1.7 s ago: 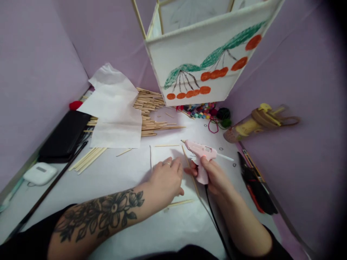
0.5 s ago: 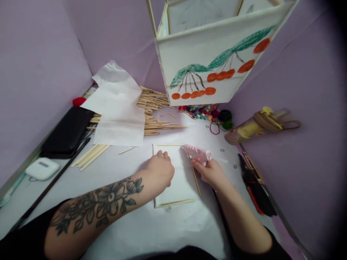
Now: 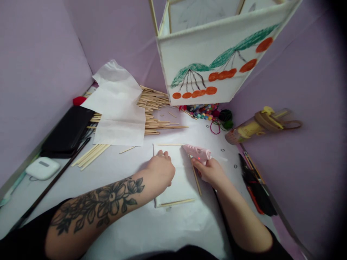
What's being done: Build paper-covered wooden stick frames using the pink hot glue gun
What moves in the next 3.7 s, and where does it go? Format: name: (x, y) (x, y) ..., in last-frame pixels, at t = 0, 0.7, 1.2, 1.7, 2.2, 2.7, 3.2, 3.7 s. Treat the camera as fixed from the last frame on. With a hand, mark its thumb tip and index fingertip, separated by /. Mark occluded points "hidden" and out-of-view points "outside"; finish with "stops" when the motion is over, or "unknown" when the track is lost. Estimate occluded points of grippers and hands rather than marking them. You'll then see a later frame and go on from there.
pink hot glue gun: (199, 153) (199, 153) (199, 154) (200, 157) (201, 159) (202, 164) (203, 168) (205, 172)
right hand: (192, 160)/(193, 166) (192, 160)/(193, 165) (192, 161)/(194, 167) (193, 163)/(192, 166) (194, 166)/(192, 167) (195, 170)/(193, 171) (196, 175)/(194, 176) (197, 181)/(199, 187)

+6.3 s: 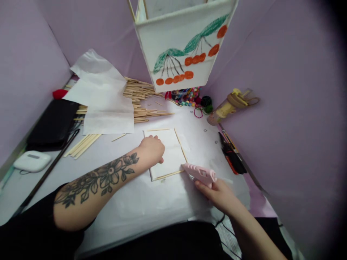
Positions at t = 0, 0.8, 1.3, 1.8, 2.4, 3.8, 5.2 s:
pink hot glue gun: (201, 174) (206, 179) (206, 180) (222, 165) (202, 132) stops
left hand: (161, 161)/(157, 151) (161, 161)/(158, 150) (161, 160)/(158, 149) (161, 160)/(159, 147) (159, 161)/(159, 143) (166, 171)/(171, 145) (163, 173)/(168, 146)
right hand: (197, 182)/(194, 181) (201, 188)/(197, 183) (201, 189)/(195, 181) (224, 166)/(214, 163) (206, 130)/(210, 130) (188, 155)/(189, 160) (183, 156)/(183, 160)

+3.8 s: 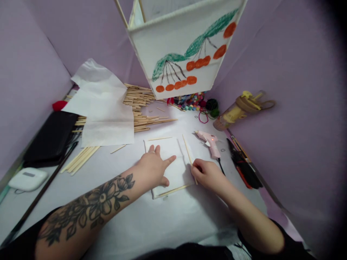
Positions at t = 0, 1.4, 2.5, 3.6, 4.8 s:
thin wooden stick: (189, 158) (181, 159) stops
right hand: (193, 167)/(194, 173) (187, 168)/(188, 173) (193, 169)/(193, 175) (196, 189)/(186, 180) (197, 189)/(186, 179)

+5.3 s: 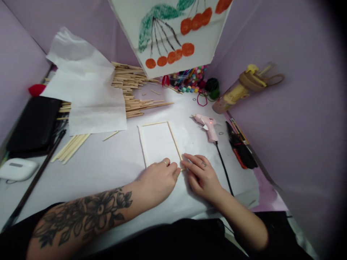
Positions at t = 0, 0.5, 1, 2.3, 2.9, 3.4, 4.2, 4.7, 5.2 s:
left hand: (174, 176)/(176, 171) (170, 167)/(172, 166) (172, 165)/(173, 157) (169, 160)/(167, 140) unknown
right hand: (192, 172)/(182, 163) (196, 170)/(185, 158) (188, 154)/(180, 154) (180, 154)/(170, 139) (180, 156)/(170, 140) (180, 156)/(171, 141) (191, 144)/(182, 130) (187, 151)/(174, 141) (182, 158)/(172, 140)

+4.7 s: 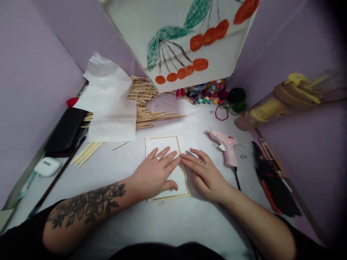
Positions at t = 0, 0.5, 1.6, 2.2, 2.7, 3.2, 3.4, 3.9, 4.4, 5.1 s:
white paper panel with stick frame: (166, 167) (166, 167) (166, 167) (166, 167) (166, 167) (166, 167) (166, 167) (166, 167) (166, 167) (167, 174)
thin wooden stick: (183, 165) (183, 165) (183, 165) (183, 165) (183, 165) (183, 165) (183, 165) (183, 165) (183, 165) (184, 172)
left hand: (178, 188)/(179, 159) (178, 195)/(179, 165) (178, 195)/(179, 165) (177, 194)/(179, 165) (178, 195)/(179, 165) (172, 163)/(175, 154) (176, 153)/(178, 143) (177, 155)/(178, 141) (171, 142)/(175, 129) (155, 142)/(152, 140)
right hand: (194, 174)/(180, 160) (188, 181)/(179, 158) (185, 181)/(179, 158) unknown

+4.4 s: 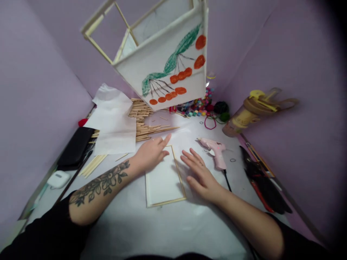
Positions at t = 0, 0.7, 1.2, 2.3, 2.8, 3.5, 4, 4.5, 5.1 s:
white paper panel with stick frame: (164, 176) (164, 178) (165, 186) (174, 167) (168, 159) (165, 158) stops
thin wooden stick: (178, 172) (180, 178) (172, 199) (175, 182) (170, 169) (168, 172) (168, 173) hidden hidden
left hand: (167, 150)/(169, 139) (153, 152)/(151, 150) (161, 159)/(158, 156) (149, 172)/(149, 157) (139, 169)/(139, 159) (145, 174)/(144, 175) (142, 177)/(141, 179) (141, 174)/(142, 177) (141, 169)/(142, 170)
right hand: (186, 177)/(180, 157) (201, 171)/(194, 163) (200, 169)/(193, 167) (201, 157)/(203, 151) (193, 167)/(190, 155) (190, 169)/(190, 170) (193, 172)/(191, 171) (190, 167)/(188, 169) (188, 166)/(188, 169)

